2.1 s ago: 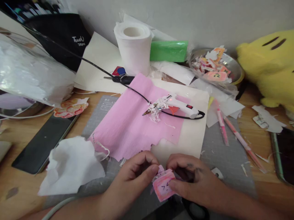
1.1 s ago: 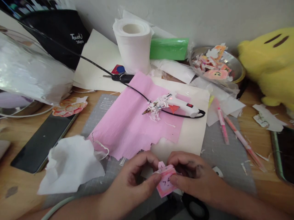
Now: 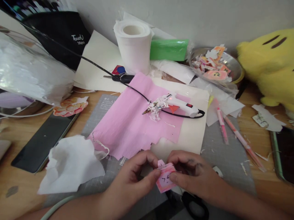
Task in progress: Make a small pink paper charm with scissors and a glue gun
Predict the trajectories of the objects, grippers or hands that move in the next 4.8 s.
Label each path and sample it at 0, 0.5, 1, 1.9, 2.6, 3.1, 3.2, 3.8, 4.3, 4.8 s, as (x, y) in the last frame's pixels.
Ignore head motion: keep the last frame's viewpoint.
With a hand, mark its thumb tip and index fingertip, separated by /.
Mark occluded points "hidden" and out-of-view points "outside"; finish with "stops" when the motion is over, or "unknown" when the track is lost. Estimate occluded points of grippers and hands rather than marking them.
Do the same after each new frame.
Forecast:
small pink paper charm: (166, 177) (166, 177) (166, 176) (166, 173) (165, 177) (166, 182) (170, 181) (168, 172) (169, 170) (164, 167)
left hand: (161, 169)/(160, 171) (161, 169)/(160, 172) (161, 168)/(160, 169) (158, 163)/(159, 169) (159, 167)/(160, 167) (158, 167)/(159, 168) (158, 168)/(159, 169) (158, 164)/(160, 170) (158, 171)/(159, 164) (159, 165)/(153, 164)
right hand: (168, 177)/(169, 176) (168, 176)/(170, 175) (168, 175)/(169, 175) (168, 171)/(168, 172) (166, 176)/(168, 175) (169, 178)/(171, 177) (171, 175)/(172, 176) (171, 168)/(172, 168) (183, 184)/(175, 184) (178, 179)/(169, 178)

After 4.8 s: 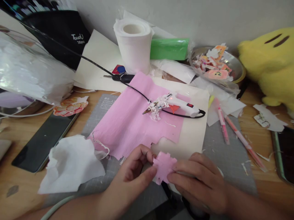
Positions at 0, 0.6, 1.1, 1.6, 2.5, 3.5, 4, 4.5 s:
small pink paper charm: (164, 167) (162, 168) (162, 168) (163, 167) (168, 167) (164, 163) (163, 168) (164, 176)
left hand: (159, 165)/(154, 164) (161, 168)/(150, 167) (160, 172)/(150, 167) (159, 166)/(154, 164) (157, 160)/(154, 168) (159, 161)/(159, 167) (154, 162)/(157, 160) (155, 168)/(157, 174)
right hand: (178, 179)/(169, 179) (177, 178)/(168, 177) (176, 178)/(169, 176) (177, 174)/(169, 175) (175, 172)/(174, 170) (169, 161)/(167, 158) (167, 167)/(166, 165) (170, 179)/(168, 172)

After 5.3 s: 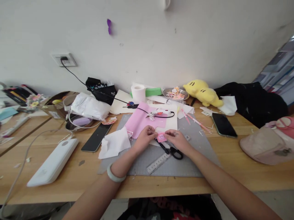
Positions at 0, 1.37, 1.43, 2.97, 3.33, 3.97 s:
small pink paper charm: (161, 137) (161, 135) (161, 134) (183, 84) (171, 86) hidden
left hand: (158, 131)/(158, 129) (157, 132)/(158, 130) (158, 132)/(158, 130) (158, 131)/(158, 135) (155, 130)/(153, 136) (157, 129)/(155, 136)
right hand: (162, 134)/(161, 133) (167, 166)/(165, 166) (167, 148)/(166, 145) (185, 81)/(186, 81) (171, 82)/(173, 82) (161, 89)/(165, 91)

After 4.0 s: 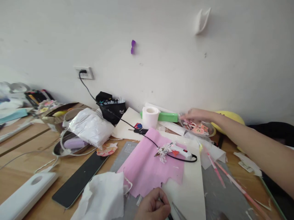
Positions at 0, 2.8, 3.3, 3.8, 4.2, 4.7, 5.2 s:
pink paper sheet: (149, 165) (149, 165) (159, 159) (173, 173) (180, 172) (167, 154) (156, 149)
black pen: (169, 215) outside outside outside outside hidden hidden
left hand: (173, 204)/(166, 207) (65, 157)/(67, 148) (167, 189)/(163, 179) outside/(192, 213) outside (174, 194)/(170, 174) (161, 187)/(159, 173)
right hand: (181, 119)/(185, 122) outside (203, 208)/(203, 196) (192, 202)/(185, 191) (209, 188)/(200, 177) (195, 201)/(192, 186) (192, 203)/(192, 184)

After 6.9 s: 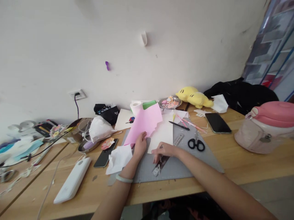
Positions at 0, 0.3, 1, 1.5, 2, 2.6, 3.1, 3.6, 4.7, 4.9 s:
pink paper sheet: (145, 123) (146, 124) (145, 124) (145, 124) (145, 124) (144, 123) (145, 124) (145, 124) (139, 125) (138, 125)
steel ruler: (168, 154) (168, 154) (168, 154) (168, 154) (168, 154) (168, 154) (168, 154) (168, 154) (184, 152) (186, 151)
left hand: (148, 134)/(147, 131) (152, 136)/(151, 132) (156, 140)/(154, 133) (155, 140)/(154, 135) (155, 141)/(154, 136) (156, 140)/(154, 136) (154, 139)/(152, 134) (157, 140)/(156, 134) (155, 139)/(151, 133) (153, 138)/(149, 133)
right hand: (149, 153)/(148, 154) (149, 155)/(148, 156) (151, 146)/(149, 146) (152, 141)/(149, 142) unknown

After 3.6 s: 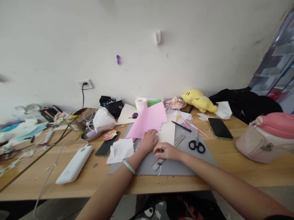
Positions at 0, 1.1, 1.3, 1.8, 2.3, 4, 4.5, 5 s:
pink paper sheet: (148, 120) (143, 121) stops
steel ruler: (168, 153) (185, 152) (186, 151) (187, 151) (187, 151) (153, 159) (152, 159) (148, 161)
left hand: (159, 137)/(158, 132) (156, 136)/(154, 130) (155, 135)/(152, 130) unknown
right hand: (153, 155)/(151, 153) (177, 158)/(177, 156) (179, 158)/(179, 154) (183, 131)/(180, 127) (188, 138)/(183, 135) (154, 139)/(151, 137) (185, 125)/(183, 123) (180, 124)/(178, 122)

